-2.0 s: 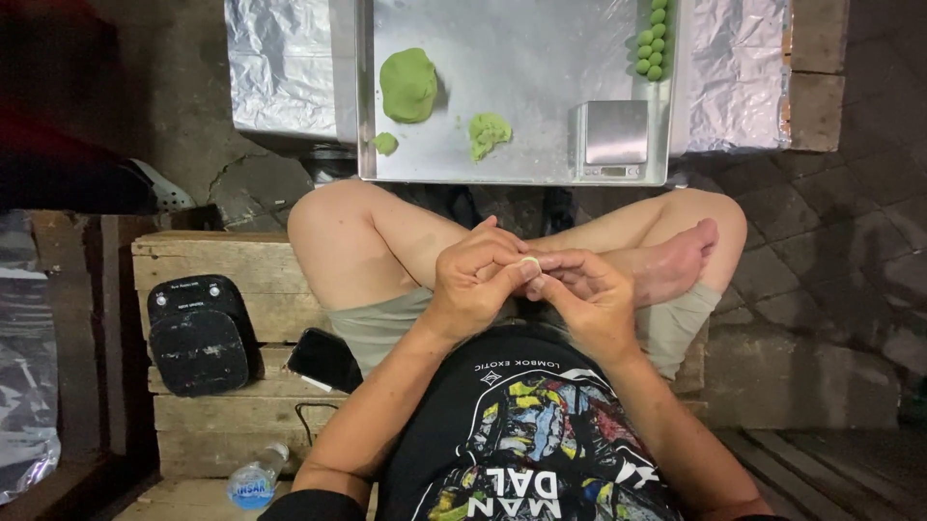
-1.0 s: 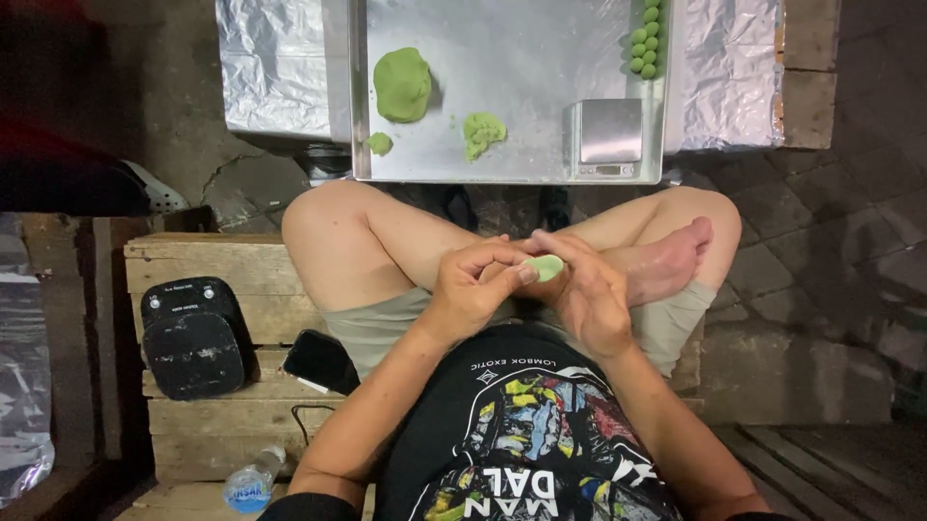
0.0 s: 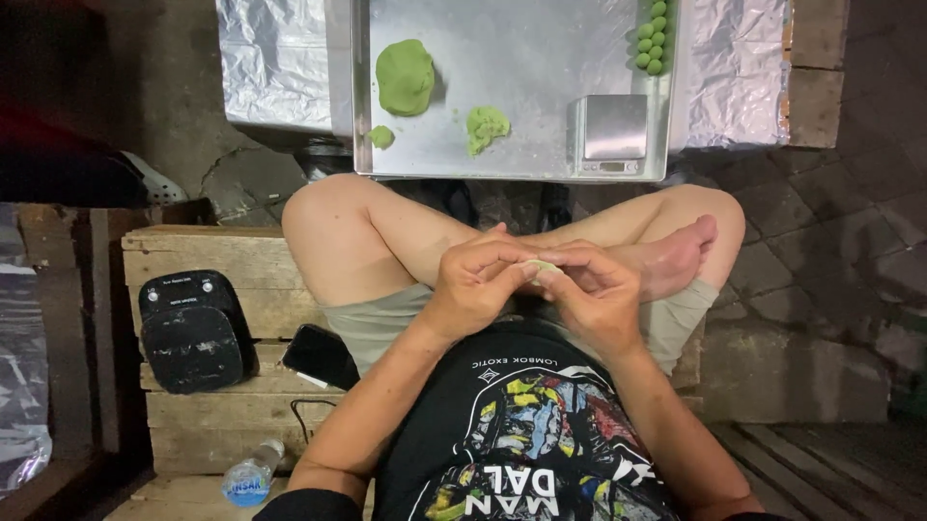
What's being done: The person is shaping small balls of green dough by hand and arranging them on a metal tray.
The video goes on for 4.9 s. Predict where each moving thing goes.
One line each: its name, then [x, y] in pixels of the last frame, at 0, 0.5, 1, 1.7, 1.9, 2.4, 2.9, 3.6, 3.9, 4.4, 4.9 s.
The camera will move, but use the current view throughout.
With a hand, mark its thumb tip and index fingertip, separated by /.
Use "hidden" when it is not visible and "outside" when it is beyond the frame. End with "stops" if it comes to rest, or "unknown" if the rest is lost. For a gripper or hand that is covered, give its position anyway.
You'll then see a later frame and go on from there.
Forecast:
small piece of green dough: [542, 268] [535, 261] [539, 271] [526, 285] [536, 268] [530, 271] [536, 264] [538, 266] [536, 269] [538, 264] [532, 273]
left hand: [540, 267]/[539, 258] [534, 260]/[536, 259] [538, 260]/[539, 249] [538, 260]/[538, 260] [531, 256]/[539, 244] [526, 253]/[535, 252] [536, 268]/[533, 259] [535, 262]/[539, 249] [531, 259]/[533, 262] [537, 267]/[535, 249] [530, 259]/[530, 257]

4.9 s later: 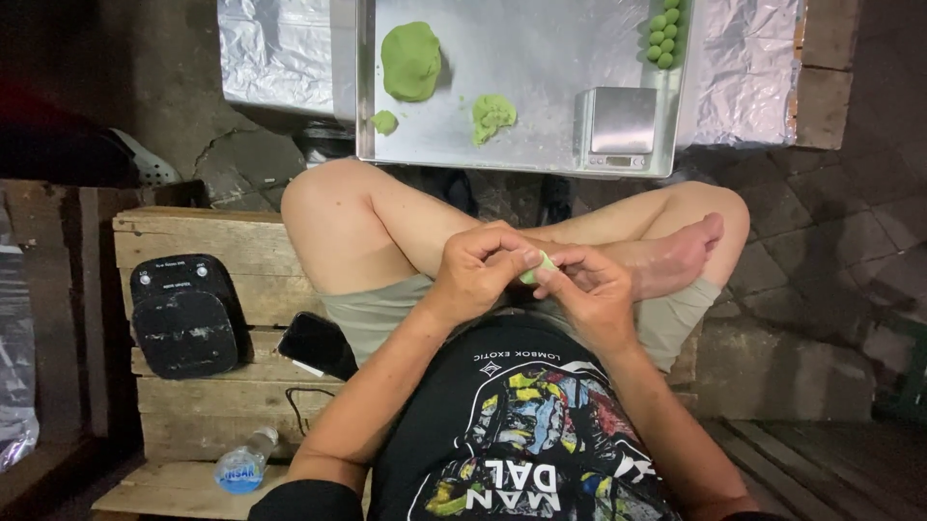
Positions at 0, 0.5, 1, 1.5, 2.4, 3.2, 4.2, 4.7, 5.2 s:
left hand: [536, 253]/[536, 251] [540, 257]/[542, 254] [527, 241]/[537, 227] [527, 259]/[535, 251] [541, 284]/[537, 274] [543, 279]/[541, 262] [540, 276]/[535, 254] stops
right hand: [538, 268]/[548, 257] [548, 265]/[553, 254] [553, 264]/[553, 253] [563, 284]/[561, 249] [554, 297]/[566, 271] [550, 288]/[559, 266] [550, 277]/[557, 269] stops

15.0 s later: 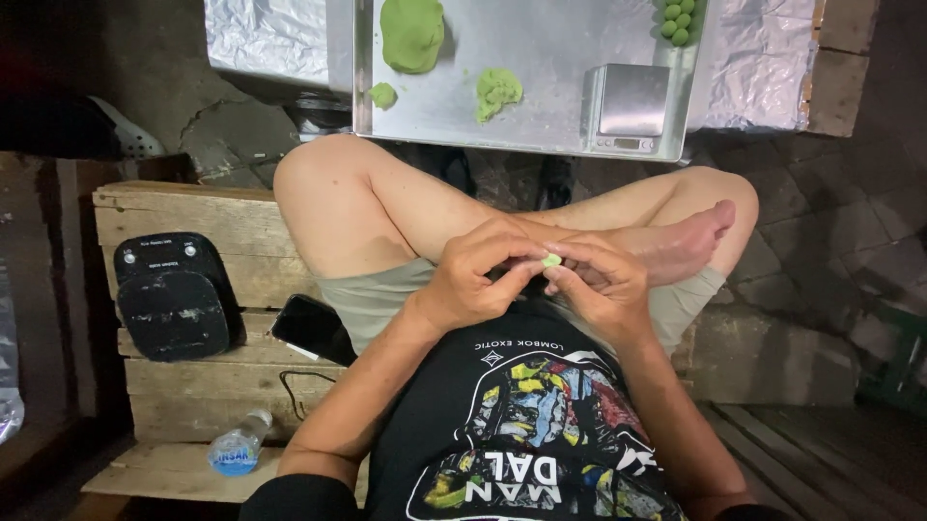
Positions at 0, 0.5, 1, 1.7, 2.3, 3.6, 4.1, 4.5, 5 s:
left hand: [542, 257]/[548, 249] [542, 256]/[547, 254] [545, 256]/[549, 254] [541, 257]/[547, 255] [537, 256]/[543, 249] [489, 202]/[505, 111] [526, 227]/[561, 142] [556, 321]/[599, 153] [487, 221]/[575, 103]
right hand: [546, 271]/[546, 243] [536, 267]/[543, 240] [536, 267]/[542, 242] [533, 262]/[540, 244] [541, 267]/[545, 244] [505, 289]/[492, 245] [566, 314]/[587, 179] [576, 286]/[614, 149] [528, 315]/[605, 220]

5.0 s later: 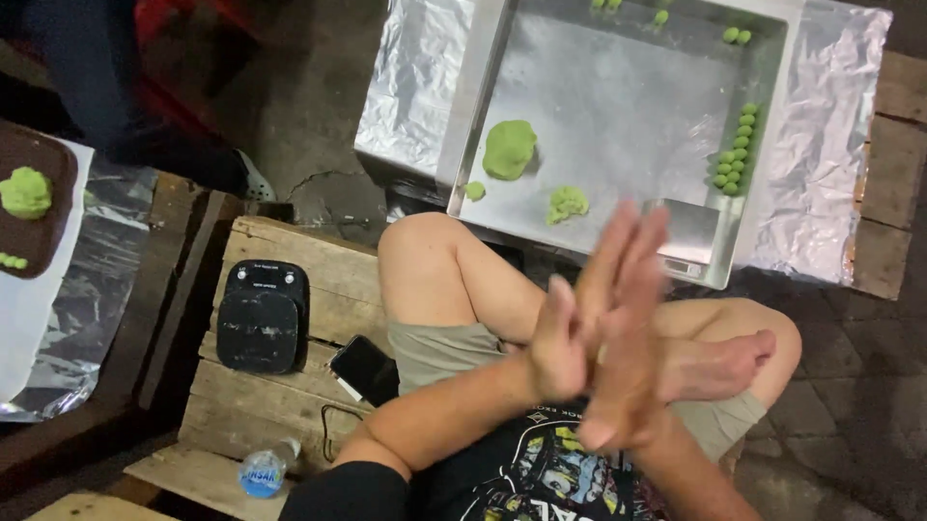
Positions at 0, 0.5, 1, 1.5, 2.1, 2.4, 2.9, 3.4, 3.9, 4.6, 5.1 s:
left hand: [568, 290]/[640, 224] [577, 383]/[632, 282] [555, 324]/[616, 246] [550, 291]/[632, 243] [546, 260]/[612, 226] [545, 268]/[621, 224] [553, 292]/[622, 269] [554, 285]/[623, 255] [570, 289]/[640, 253] [545, 293]/[607, 254] [555, 298]/[619, 244]
right hand: [585, 372]/[657, 306] [731, 421]/[780, 371] [543, 457]/[564, 340] [587, 410]/[617, 297] [531, 437]/[547, 319] [556, 414]/[585, 294] [565, 414]/[604, 281] [583, 392]/[630, 265] [574, 413]/[607, 288] [580, 405]/[609, 289] [585, 401]/[632, 290]

